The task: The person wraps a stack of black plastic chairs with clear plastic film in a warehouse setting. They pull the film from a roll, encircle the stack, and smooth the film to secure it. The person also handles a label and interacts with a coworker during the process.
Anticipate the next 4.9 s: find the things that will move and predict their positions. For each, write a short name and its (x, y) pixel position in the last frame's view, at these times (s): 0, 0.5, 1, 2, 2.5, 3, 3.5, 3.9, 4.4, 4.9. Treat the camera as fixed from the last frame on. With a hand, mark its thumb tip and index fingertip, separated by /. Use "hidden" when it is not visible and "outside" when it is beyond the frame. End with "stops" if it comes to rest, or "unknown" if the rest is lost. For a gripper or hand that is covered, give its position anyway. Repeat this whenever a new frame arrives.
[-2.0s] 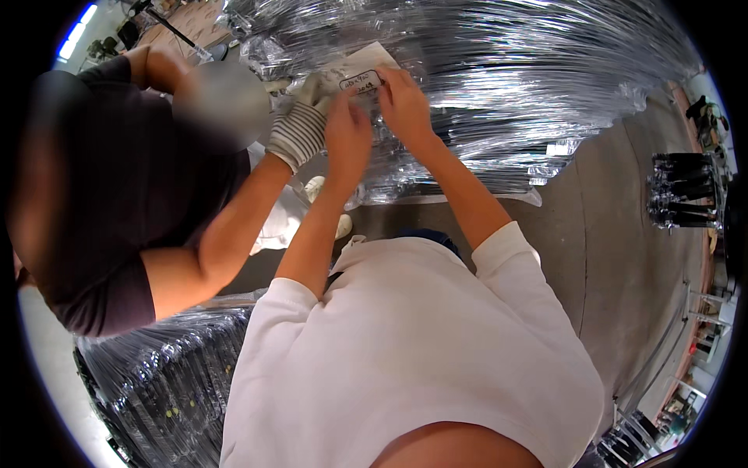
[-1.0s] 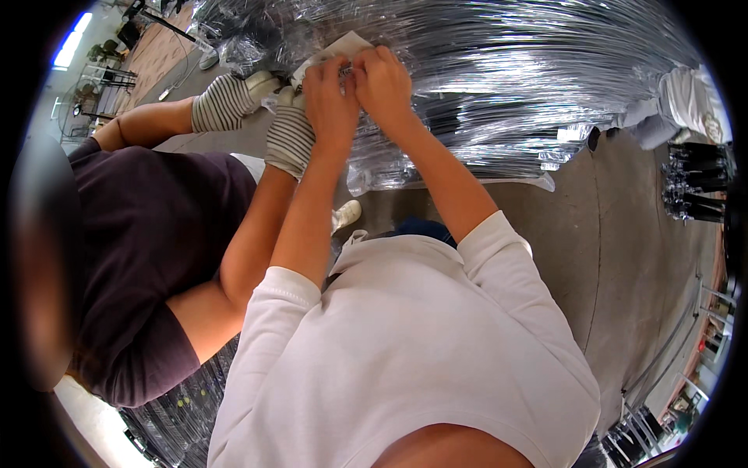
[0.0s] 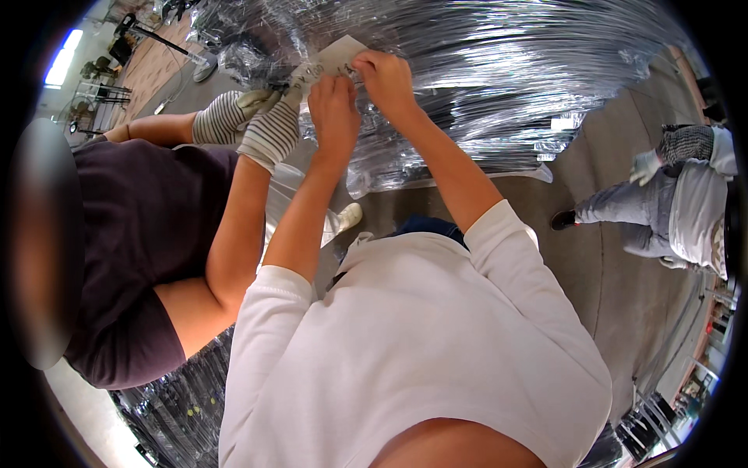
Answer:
small white printed label: (352, 69) (349, 71) (354, 69) (341, 83) (342, 81) (342, 84) (334, 86) (335, 86) (338, 82) (340, 82)
left hand: (350, 93)/(352, 89) (348, 110)/(348, 84) (333, 98)/(321, 84) (319, 98)/(328, 95) (321, 99)/(330, 95) (308, 102)/(332, 97) (304, 101)/(328, 97) (303, 102)/(326, 96) (308, 99)/(328, 93) (312, 97)/(326, 98)
right hand: (357, 62)/(358, 62) (362, 75)/(356, 70) (366, 64)/(358, 56) (325, 103)/(341, 105) (332, 94)/(338, 100) (326, 104)/(334, 108) (327, 104)/(332, 109) (329, 106)/(335, 106) (328, 98)/(333, 100) (325, 102)/(330, 101)

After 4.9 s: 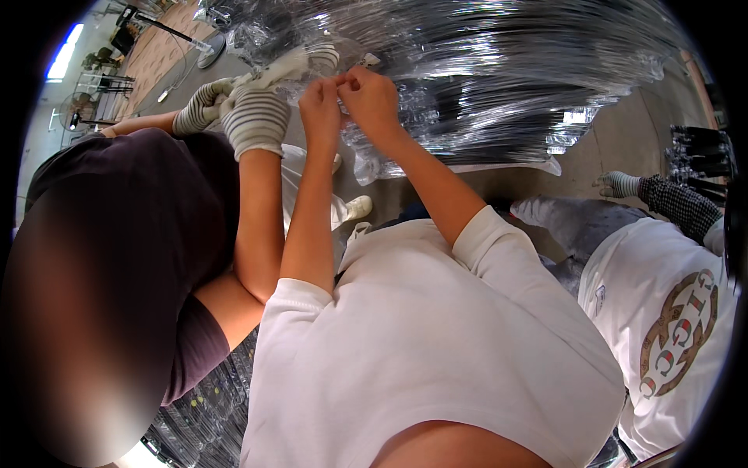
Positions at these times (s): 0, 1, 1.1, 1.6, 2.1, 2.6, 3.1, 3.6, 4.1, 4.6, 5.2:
small white printed label: (363, 63) (364, 58) (361, 56) (360, 55) (348, 72) stops
left hand: (330, 79)/(343, 81) (311, 74)/(304, 69) (323, 99)/(316, 89) (414, 206)/(420, 200) (395, 269)/(400, 260) (416, 314)/(423, 306) (449, 309)/(461, 301) outside outside outside (388, 451)/(395, 460)
right hand: (343, 85)/(348, 84) (371, 91)/(347, 67) (371, 81)/(345, 58) (344, 93)/(334, 80) (352, 274)/(364, 270) (362, 338)/(368, 330) (460, 301)/(452, 292) outside outside outside (359, 460)/(352, 453)

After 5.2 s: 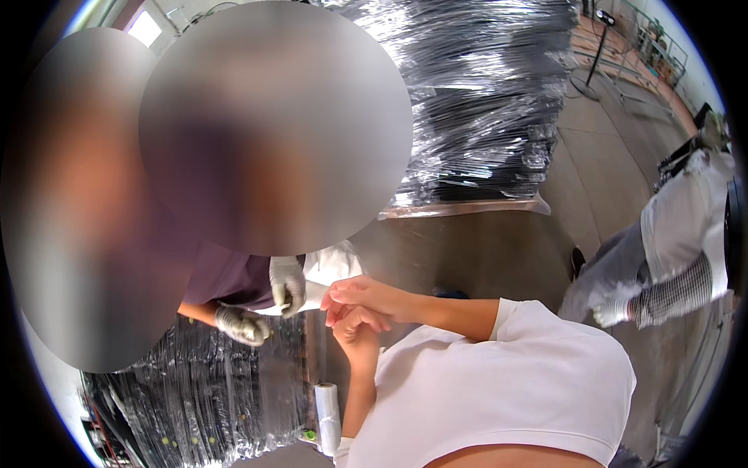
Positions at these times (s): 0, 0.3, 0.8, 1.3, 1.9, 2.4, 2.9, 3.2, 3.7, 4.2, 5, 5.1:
left hand: (370, 316)/(376, 329) (398, 272)/(405, 284) (431, 212)/(441, 214) (413, 255)/(411, 241) (336, 344)/(329, 343) (269, 437)/(265, 433) (164, 454)/(149, 462) (166, 445)/(150, 456) outside outside outside outside
right hand: (334, 294)/(326, 311) (362, 249)/(353, 275) (399, 179)/(399, 208) (352, 236)/(365, 256) (275, 367)/(296, 376) (238, 443)/(252, 449) (183, 451)/(186, 451) outside outside outside outside outside

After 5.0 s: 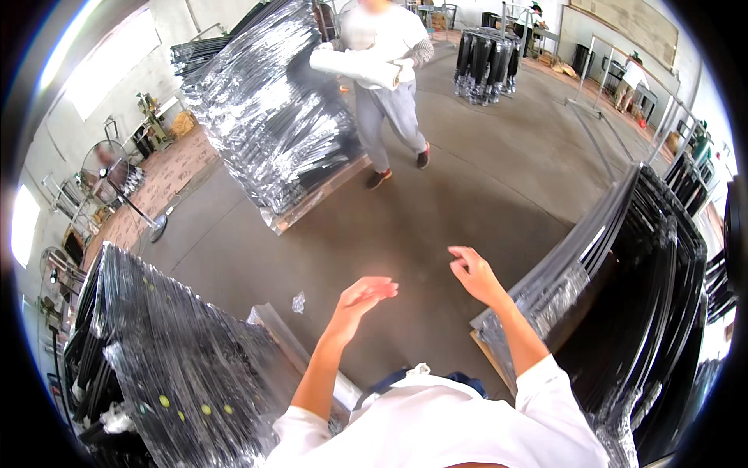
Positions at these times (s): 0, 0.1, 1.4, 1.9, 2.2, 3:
roll of clear stretch film: (356, 68) (356, 68) (327, 74) (309, 68) (309, 69) (301, 68)
left hand: (378, 297)/(387, 283) (355, 282)/(363, 270) (335, 72)/(335, 77) (314, 108)/(315, 114) (255, 126)/(242, 120) (302, 118)/(307, 124)
right hand: (451, 265)/(450, 250) (424, 236)/(424, 219) (352, 102)/(351, 101) (332, 108)/(329, 108) (319, 111)/(316, 112) (304, 122)/(301, 123)

